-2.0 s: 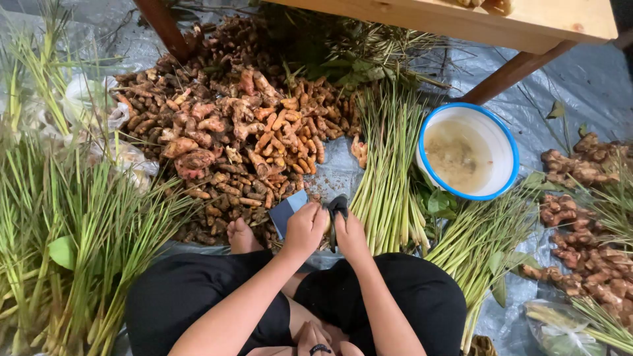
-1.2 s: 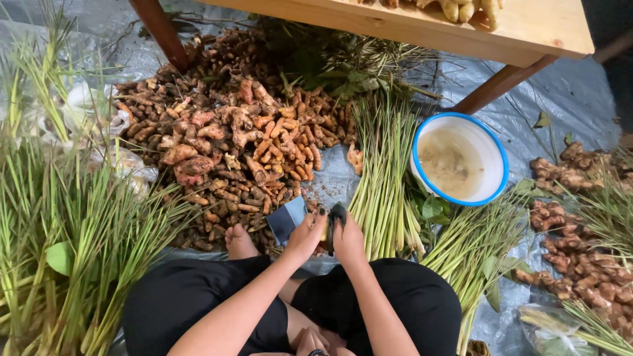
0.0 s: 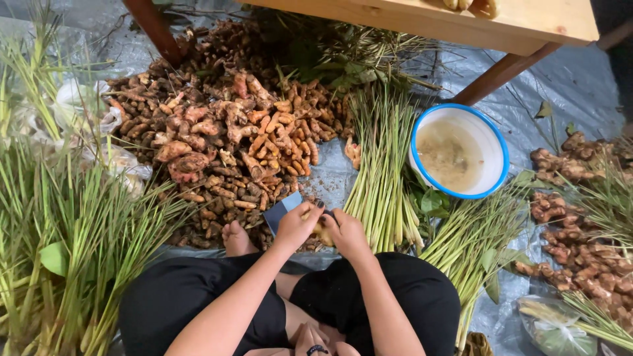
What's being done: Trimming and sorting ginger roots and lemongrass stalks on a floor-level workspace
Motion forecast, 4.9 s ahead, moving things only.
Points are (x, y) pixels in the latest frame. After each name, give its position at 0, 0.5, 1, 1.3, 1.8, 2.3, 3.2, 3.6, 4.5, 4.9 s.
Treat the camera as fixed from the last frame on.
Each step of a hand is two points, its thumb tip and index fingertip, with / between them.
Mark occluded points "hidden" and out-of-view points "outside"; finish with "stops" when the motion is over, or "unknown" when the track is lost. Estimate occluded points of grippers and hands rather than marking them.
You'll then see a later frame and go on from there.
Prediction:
dark green scouring pad: (329, 216) (340, 216) (342, 206) (349, 208) (368, 204) (363, 216) (495, 65) outside outside (359, 193)
pale yellow ginger piece: (321, 229) (332, 232) (327, 205) (330, 201) (330, 203) (334, 207) (494, 26) outside outside outside
left hand: (321, 209)/(319, 214) (333, 223)/(330, 217) (311, 198)/(314, 199) (330, 210)/(323, 196) (329, 215)/(323, 194) (331, 217)/(327, 196) (329, 200)/(324, 179) (331, 195)/(328, 181) (333, 198)/(332, 185) (334, 203)/(338, 197)
right hand: (323, 218)/(330, 223) (344, 200)/(341, 213) (336, 208)/(335, 202) (335, 207)/(341, 216) (385, 203)/(381, 204) (345, 212)/(349, 198) (498, 46)/(507, 45) outside outside (363, 181)/(367, 177)

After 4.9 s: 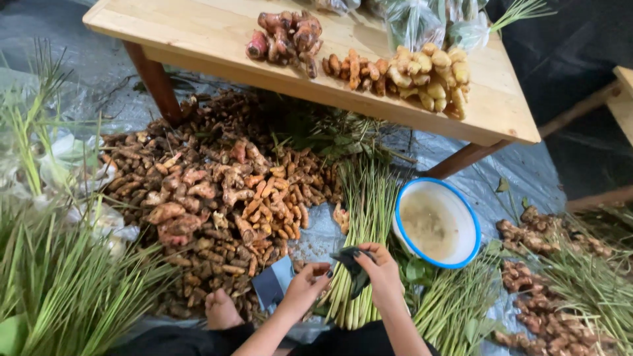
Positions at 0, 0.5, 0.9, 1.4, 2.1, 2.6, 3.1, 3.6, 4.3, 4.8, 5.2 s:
dark green scouring pad: (353, 265) (349, 305) (371, 288) (363, 284) (351, 279) (349, 291) (335, 298) (337, 291) (340, 292) (336, 292) (337, 288)
brownish-orange turmeric root: hidden hidden hidden hidden (321, 253) (332, 294) (317, 291) (324, 287) (325, 291) (316, 285) (321, 286)
left hand: (328, 275)/(330, 267) (314, 284)/(315, 276) (305, 243)/(312, 238) (304, 225)/(310, 218) (323, 270)/(321, 247) (328, 302)/(323, 293) (321, 290)/(317, 296) (326, 296)/(322, 293) (328, 299)/(325, 286) (322, 290)/(323, 277) (324, 291)/(329, 278)
right hand: (357, 253)/(360, 249) (345, 301)/(348, 293) (380, 285)/(381, 278) (373, 278)/(379, 273) (361, 289)/(365, 283) (343, 291)/(341, 290) (335, 304)/(333, 277) (336, 277)/(332, 279) (330, 283)/(328, 277) (328, 292)/(330, 280) (335, 285)/(337, 280)

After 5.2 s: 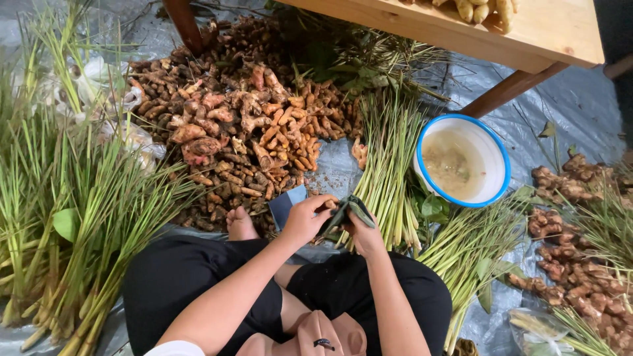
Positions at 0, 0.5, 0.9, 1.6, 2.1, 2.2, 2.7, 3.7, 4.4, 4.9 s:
dark green scouring pad: (347, 214) (350, 217) (348, 217) (349, 215) (341, 221) (339, 220) (362, 203) (351, 215) (357, 212) (348, 216)
brownish-orange turmeric root: (328, 205) (328, 201) (332, 204) (334, 208) (324, 197) (325, 203) (324, 199) (335, 212) (342, 218) (335, 215)
left hand: (331, 210)/(337, 198) (328, 206)/(331, 194) (331, 210)/(336, 198) (335, 212)/(340, 203) (329, 201)/(329, 195) (325, 196)/(326, 193) (325, 197)/(328, 185) (336, 216)/(332, 215) (334, 212)/(331, 217) (335, 211)/(333, 216)
right hand: (345, 211)/(347, 206) (347, 220)/(344, 209) (340, 217)/(343, 205) (342, 214)/(347, 205) (339, 217)/(339, 206) (342, 219)/(344, 207) (367, 207)/(367, 197) (346, 213)/(346, 199) (354, 205)/(344, 209) (348, 213)/(343, 211)

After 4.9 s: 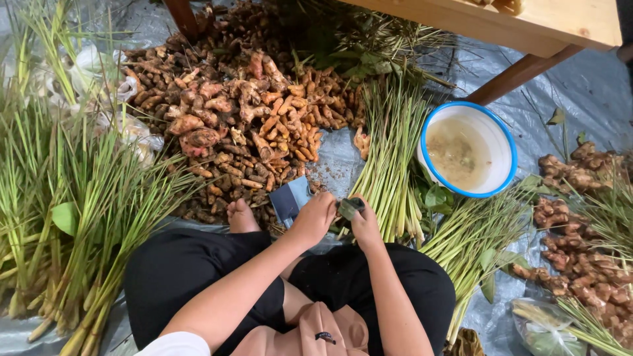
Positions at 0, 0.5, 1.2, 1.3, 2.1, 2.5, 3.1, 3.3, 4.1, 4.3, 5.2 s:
dark green scouring pad: (349, 209) (351, 211) (350, 209) (353, 210) (340, 209) (340, 218) (343, 213) (339, 221) (354, 228) (358, 219) (348, 222)
brownish-orange turmeric root: (335, 208) (334, 204) (332, 207) (333, 204) (329, 204) (333, 208) (338, 210) (335, 210) (345, 212) (347, 201) (342, 209)
left hand: (336, 204)/(334, 209) (329, 199)/(327, 204) (328, 192)/(326, 195) (326, 190)/(326, 192) (323, 193)/(327, 206) (331, 196)/(327, 207) (333, 203)/(328, 213) (334, 206)/(327, 230) (343, 216)/(341, 212) (337, 206)/(331, 206) (343, 208)/(342, 199)
right hand: (349, 206)/(344, 203) (343, 205)/(339, 192) (339, 203)/(338, 193) (346, 201)/(344, 186) (340, 206)/(338, 198) (342, 206)/(342, 211) (345, 204)/(348, 212) (339, 208)/(346, 217) (355, 198)/(351, 205) (368, 197)/(361, 204) (354, 197)/(348, 215)

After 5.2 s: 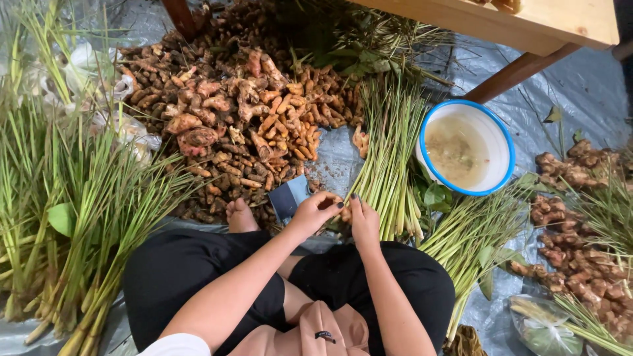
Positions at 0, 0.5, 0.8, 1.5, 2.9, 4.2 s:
dark green scouring pad: (347, 222) (341, 204) (342, 214) (339, 204) (361, 205) outside
brownish-orange turmeric root: (341, 209) (324, 196) (329, 200) (335, 215) (342, 196) outside
left hand: (342, 208)/(341, 199) (331, 197)/(329, 192) (335, 199)/(332, 193) (329, 199)/(329, 205) (331, 194)/(331, 198) (291, 164)/(314, 187)
right hand: (353, 197)/(347, 215) (354, 199)/(337, 190) (345, 201)/(341, 196) (346, 201)/(348, 208) (368, 202)/(364, 200) outside

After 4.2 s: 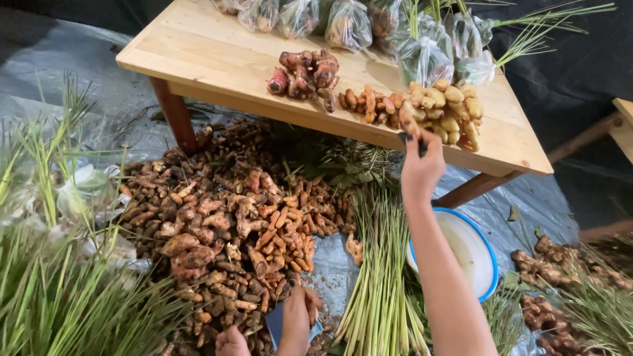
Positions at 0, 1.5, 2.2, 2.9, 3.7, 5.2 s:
dark green scouring pad: (415, 144) (354, 318) (373, 302) (373, 307) (350, 310) (349, 321)
brownish-orange turmeric root: (408, 120) (403, 98) hidden hidden hidden hidden
small bright orange turmeric root: hidden hidden hidden hidden (338, 315) (343, 328)
left hand: (295, 280)/(320, 307) (350, 327)/(334, 335) (325, 303)/(332, 298) (314, 259)/(315, 255) (333, 327)/(331, 316) (337, 334)/(331, 333)
right hand: (411, 139)/(416, 135) (363, 307)/(358, 316) (388, 292)/(377, 286) (385, 295)/(379, 297) (364, 305)/(361, 301) (359, 309)/(358, 313)

